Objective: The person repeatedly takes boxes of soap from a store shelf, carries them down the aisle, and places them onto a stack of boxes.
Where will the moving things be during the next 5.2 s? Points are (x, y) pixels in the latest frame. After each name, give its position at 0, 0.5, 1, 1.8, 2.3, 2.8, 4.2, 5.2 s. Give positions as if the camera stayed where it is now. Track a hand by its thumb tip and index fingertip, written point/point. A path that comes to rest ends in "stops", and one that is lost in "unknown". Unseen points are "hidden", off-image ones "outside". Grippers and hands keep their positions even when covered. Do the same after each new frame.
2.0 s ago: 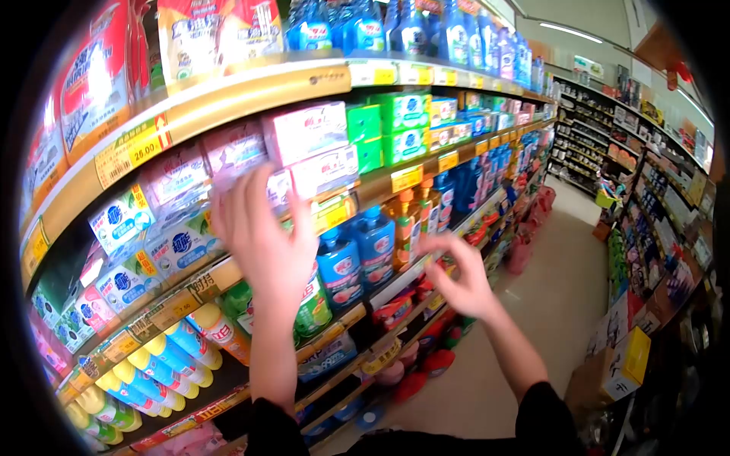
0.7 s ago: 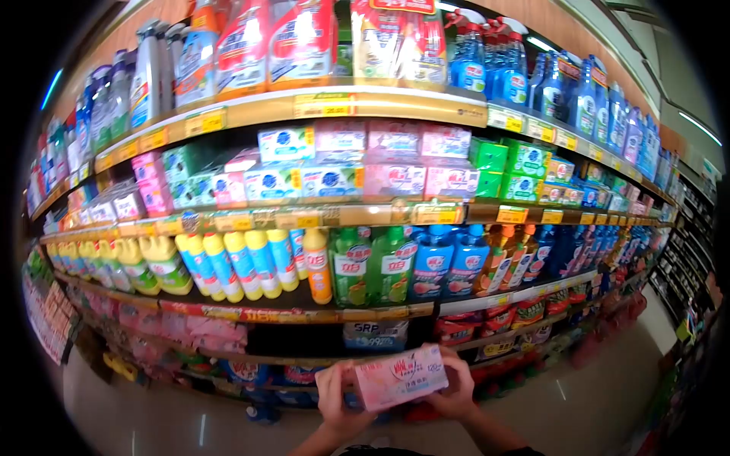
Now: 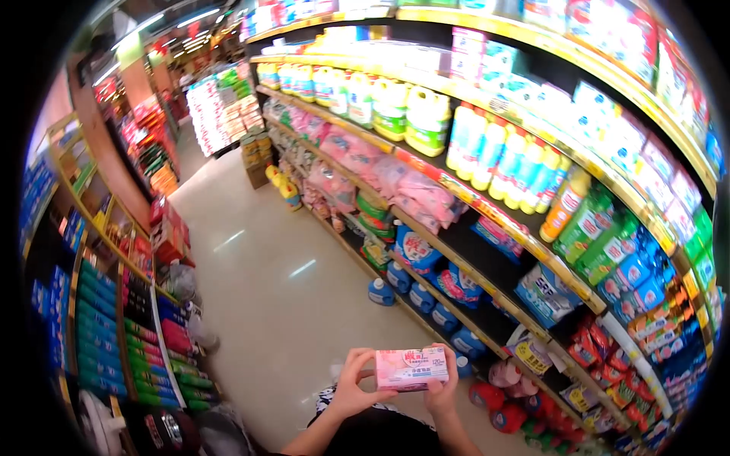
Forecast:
pink soap box: (411, 368) (244, 318) (181, 278) (186, 198) (181, 189) (165, 169) (166, 148) (150, 146)
left hand: (395, 392)/(381, 352) (259, 343)/(246, 308) (195, 301)/(189, 280) (189, 213)/(182, 210) (182, 200)/(176, 202) (167, 178)/(164, 178) (167, 152)/(161, 157) (150, 152)/(148, 153)
right hand: (428, 381)/(437, 346) (268, 321)/(278, 295) (196, 276)/(211, 266) (197, 193)/(201, 191) (191, 181)/(193, 187) (172, 166)/(178, 165) (172, 150)/(172, 149) (154, 149)/(155, 145)

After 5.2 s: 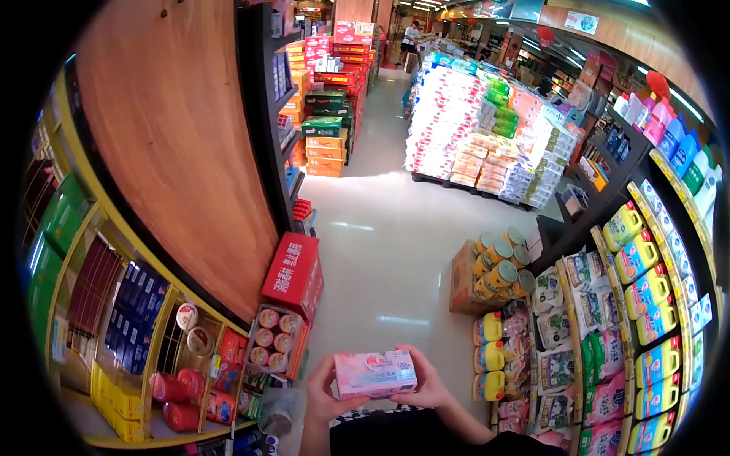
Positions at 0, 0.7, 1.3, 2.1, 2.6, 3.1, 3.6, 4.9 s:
pink soap box: (375, 374) (437, 212) (405, 151) (381, 118) (396, 96) (391, 95) (367, 79) (366, 71)
left hand: (368, 398)/(349, 358) (441, 225)/(422, 204) (404, 160)/(391, 146) (378, 123)/(370, 116) (394, 102)/(387, 94) (390, 100)/(380, 94) (363, 82)/(359, 80) (363, 70)/(358, 70)
right hand: (391, 399)/(396, 349) (445, 231)/(446, 201) (409, 163)/(415, 147) (385, 124)/(392, 119) (402, 97)/(403, 94) (396, 96)/(397, 94) (372, 79)/(373, 77) (370, 73)/(371, 74)

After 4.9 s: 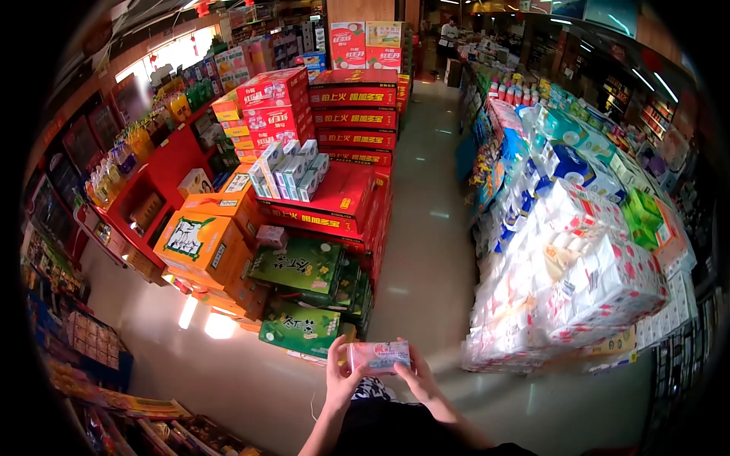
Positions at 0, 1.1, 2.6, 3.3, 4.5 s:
pink soap box: (379, 357) (301, 241) (292, 235) (292, 235) hidden
left hand: (366, 363)/(347, 339) (290, 243)/(286, 240) (288, 249)/(275, 243) (404, 262)/(404, 260) (578, 419)/(577, 419)
right hand: (395, 365)/(400, 340) (309, 252)/(315, 245) (301, 241)/(309, 234) (439, 345)/(439, 346) outside

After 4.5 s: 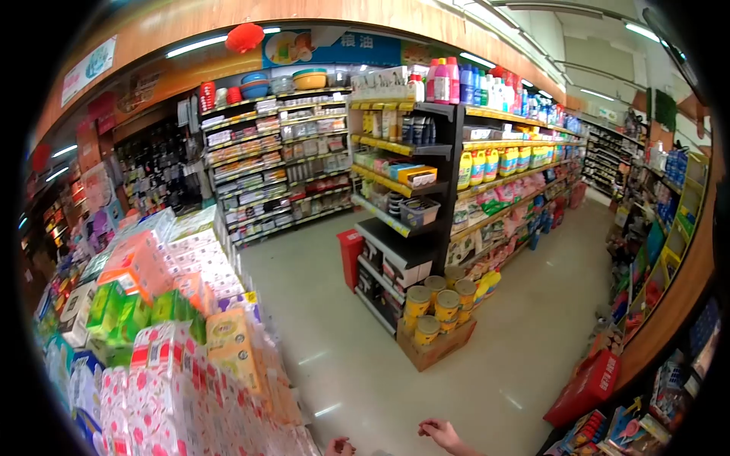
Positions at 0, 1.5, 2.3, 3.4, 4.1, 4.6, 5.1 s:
left hand: (348, 442)/(348, 439) (519, 318)/(520, 319) (539, 278)/(542, 278) (579, 239)/(581, 239) (565, 218)/(566, 218) (554, 213)/(555, 212) (551, 205)/(552, 205)
right hand: (424, 426)/(420, 425) (557, 333)/(553, 332) (576, 293)/(573, 294) (593, 251)/(591, 251) (570, 229)/(568, 229) (560, 222)/(558, 223) (557, 211)/(555, 212)

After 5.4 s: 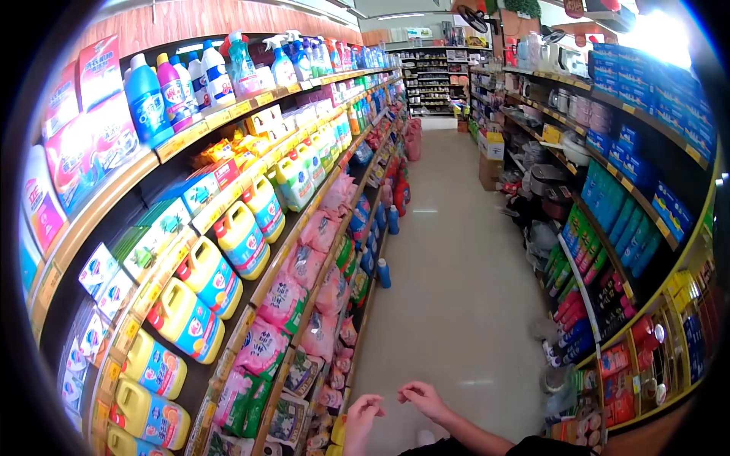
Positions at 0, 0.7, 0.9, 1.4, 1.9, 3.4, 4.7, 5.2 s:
left hand: (376, 403)/(381, 399) (376, 302)/(379, 298) (392, 287)/(395, 286) (404, 240)/(405, 239) (423, 182)/(424, 181) (407, 139)/(408, 140) (376, 93)/(375, 89) (365, 87)/(363, 84)
right hand: (405, 392)/(400, 392) (396, 303)/(392, 305) (395, 272)/(393, 274) (406, 238)/(403, 239) (432, 196)/(429, 197) (432, 149)/(430, 150) (394, 101)/(392, 100) (367, 84)/(365, 81)

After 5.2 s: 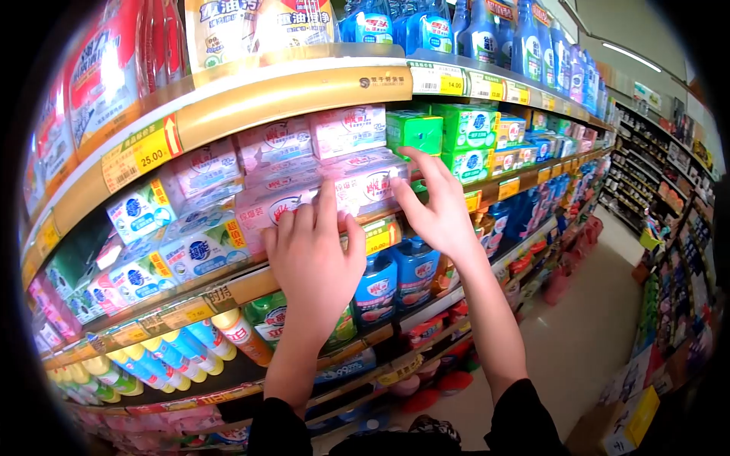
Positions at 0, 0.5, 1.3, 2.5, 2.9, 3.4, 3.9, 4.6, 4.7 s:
pink soap box: (365, 182) (357, 181) (414, 449) hidden hidden hidden hidden hidden hidden
left hand: (344, 219)/(332, 183) (369, 236)/(361, 208) outside unknown
right hand: (400, 182)/(408, 154) (410, 219)/(422, 179) outside/(509, 452) unknown

